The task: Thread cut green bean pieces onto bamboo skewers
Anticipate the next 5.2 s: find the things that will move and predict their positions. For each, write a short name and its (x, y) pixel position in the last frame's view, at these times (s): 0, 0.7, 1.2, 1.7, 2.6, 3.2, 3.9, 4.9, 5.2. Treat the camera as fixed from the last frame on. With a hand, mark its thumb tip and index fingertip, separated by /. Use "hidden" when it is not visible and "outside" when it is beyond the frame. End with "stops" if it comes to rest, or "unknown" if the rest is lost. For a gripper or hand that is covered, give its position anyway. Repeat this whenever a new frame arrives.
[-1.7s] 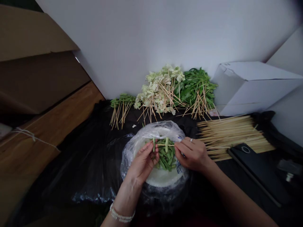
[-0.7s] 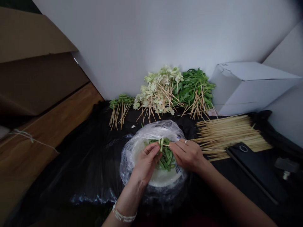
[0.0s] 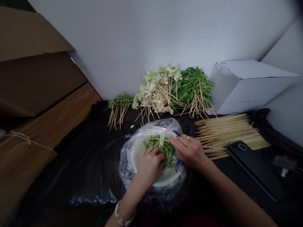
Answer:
bamboo skewer: (169, 141) (167, 144) (168, 144) (167, 145) (168, 142) (168, 143) (166, 145) stops
green bean piece: (163, 139) (163, 143) (163, 144) (162, 144) (163, 141) (163, 142) (161, 145) (161, 146) (165, 147)
green bean piece: (160, 140) (160, 144) (161, 144) (159, 145) (161, 141) (160, 142) (159, 146) (159, 146) (163, 147)
green bean piece: hidden (153, 142) (153, 143) (155, 144) (158, 142) (157, 143) (156, 146) (158, 146) (162, 147)
left hand: (164, 161)/(168, 164) (157, 148)/(156, 141) (156, 147)/(155, 141) (155, 146)/(157, 142) (156, 159)/(159, 162) (154, 146)/(155, 144) (154, 146)/(155, 142) (156, 146)/(155, 143) (164, 149)/(161, 144)
right hand: (175, 143)/(171, 142) (174, 145)/(171, 145) (173, 146)/(171, 146) (173, 147)/(170, 147) (175, 144)/(171, 143) (174, 145)/(171, 144) (173, 147)/(171, 148) (174, 147)/(169, 148) (172, 148)/(168, 149)

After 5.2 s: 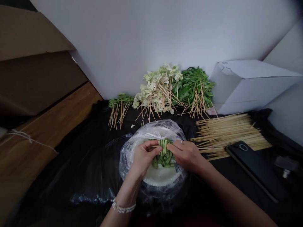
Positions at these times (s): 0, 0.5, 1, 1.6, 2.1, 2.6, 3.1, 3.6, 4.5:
left hand: (164, 148)/(161, 143) (158, 155)/(162, 152) (160, 154)/(162, 152) (155, 145)/(156, 141) stops

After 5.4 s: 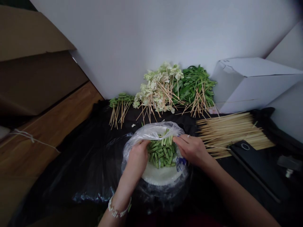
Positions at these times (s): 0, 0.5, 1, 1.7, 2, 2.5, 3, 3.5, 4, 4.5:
bamboo skewer: (171, 140) (169, 143) (169, 145) (169, 145) (168, 146) (168, 147) (172, 141) (170, 142) (170, 144) (169, 145)
green bean piece: (171, 140) (169, 143) (168, 144) (169, 144) (168, 146) (168, 147) (172, 141) (170, 143) stops
green bean piece: (169, 141) (167, 144) (166, 145) (167, 145) (166, 146) (166, 148) (170, 142) (168, 144) stops
green bean piece: (167, 141) (165, 144) (165, 145) (165, 146) (164, 147) (164, 148) (168, 143) (166, 144) stops
green bean piece: (164, 142) (163, 145) (162, 146) (162, 146) (162, 148) (161, 149) (166, 143) (164, 144) stops
green bean piece: (162, 143) (160, 145) (160, 146) (160, 147) (160, 148) (159, 150) (164, 143) (162, 145) stops
green bean piece: hidden hidden (154, 145) (154, 146) (154, 147) (156, 149) (162, 144) (160, 145) stops
left hand: (145, 147)/(153, 142) (151, 150)/(157, 146) (153, 144)/(155, 144) (152, 144)/(156, 143) (153, 146)/(156, 144) (156, 148)/(158, 145) (154, 151)/(158, 150) (159, 152)/(162, 151) (160, 147)/(160, 146) (157, 143)/(157, 143)
right hand: (178, 141)/(174, 141) (176, 143)/(172, 144) (176, 144)/(171, 146) (176, 145)/(171, 146) (175, 146)/(171, 147) (175, 148)/(169, 148) (179, 141)/(175, 142) (178, 142)/(174, 144) (177, 143)/(172, 144) (176, 144)/(171, 145)

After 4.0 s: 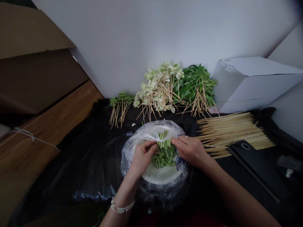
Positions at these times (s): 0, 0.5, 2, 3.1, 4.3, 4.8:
bamboo skewer: (170, 143) (169, 144) (170, 145) (157, 124) (111, 110) (109, 108)
green bean piece: (170, 143) (169, 144) (170, 145) (144, 114) hidden hidden
green bean piece: (168, 144) (167, 145) (168, 146) (142, 113) hidden hidden
green bean piece: (166, 144) (165, 145) (166, 146) (140, 111) hidden hidden
green bean piece: (164, 144) (163, 145) (163, 147) (138, 110) hidden hidden
green bean piece: (161, 144) (161, 146) (161, 147) (136, 109) hidden hidden
green bean piece: (160, 144) (158, 145) (159, 146) (133, 107) hidden hidden
green bean piece: (157, 144) (156, 145) (158, 146) (131, 106) hidden hidden
left hand: (160, 146)/(160, 145) (157, 143)/(157, 142) (159, 145)/(158, 144) (159, 139)/(156, 129) (118, 110)/(118, 112) (116, 106)/(113, 104)
right hand: (177, 142)/(172, 143) (176, 143)/(171, 144) (175, 146)/(172, 147) (178, 144)/(174, 148) (172, 150)/(170, 147) (172, 147)/(170, 145)

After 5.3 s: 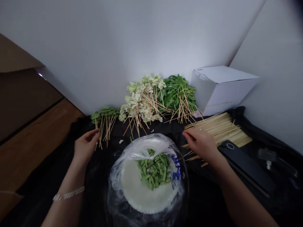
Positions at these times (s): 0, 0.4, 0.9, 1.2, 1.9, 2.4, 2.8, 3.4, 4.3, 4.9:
bamboo skewer: hidden hidden hidden (195, 139) (189, 154) (169, 162) (163, 166) (163, 163) (162, 164) (163, 158)
green bean piece: hidden hidden hidden hidden hidden (152, 164) (150, 168) (150, 167) (150, 162) (162, 158)
right hand: (184, 135)/(183, 135) (192, 141)/(190, 144) (192, 141)/(189, 143) (186, 138)/(184, 140) (176, 155)/(168, 154) (171, 164)/(163, 161) (166, 169)/(161, 168) (170, 164)/(163, 162) (171, 165)/(163, 164) (170, 160)/(165, 161)

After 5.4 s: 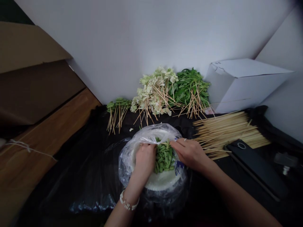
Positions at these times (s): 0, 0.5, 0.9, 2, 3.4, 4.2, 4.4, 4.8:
green bean piece: hidden hidden (156, 148) (154, 147) (164, 148) (167, 145) stops
left hand: (155, 149)/(158, 146) (155, 151)/(159, 151) (156, 150)/(159, 147) (158, 148)/(158, 148) (165, 151)/(165, 150) (159, 153)/(163, 152) (158, 150)/(161, 149) (157, 147)/(156, 146)
right hand: (175, 146)/(171, 146) (176, 147)/(171, 146) (174, 148)/(169, 146) (174, 149)/(169, 148) (174, 151)/(169, 152) (177, 147)/(171, 147) stops

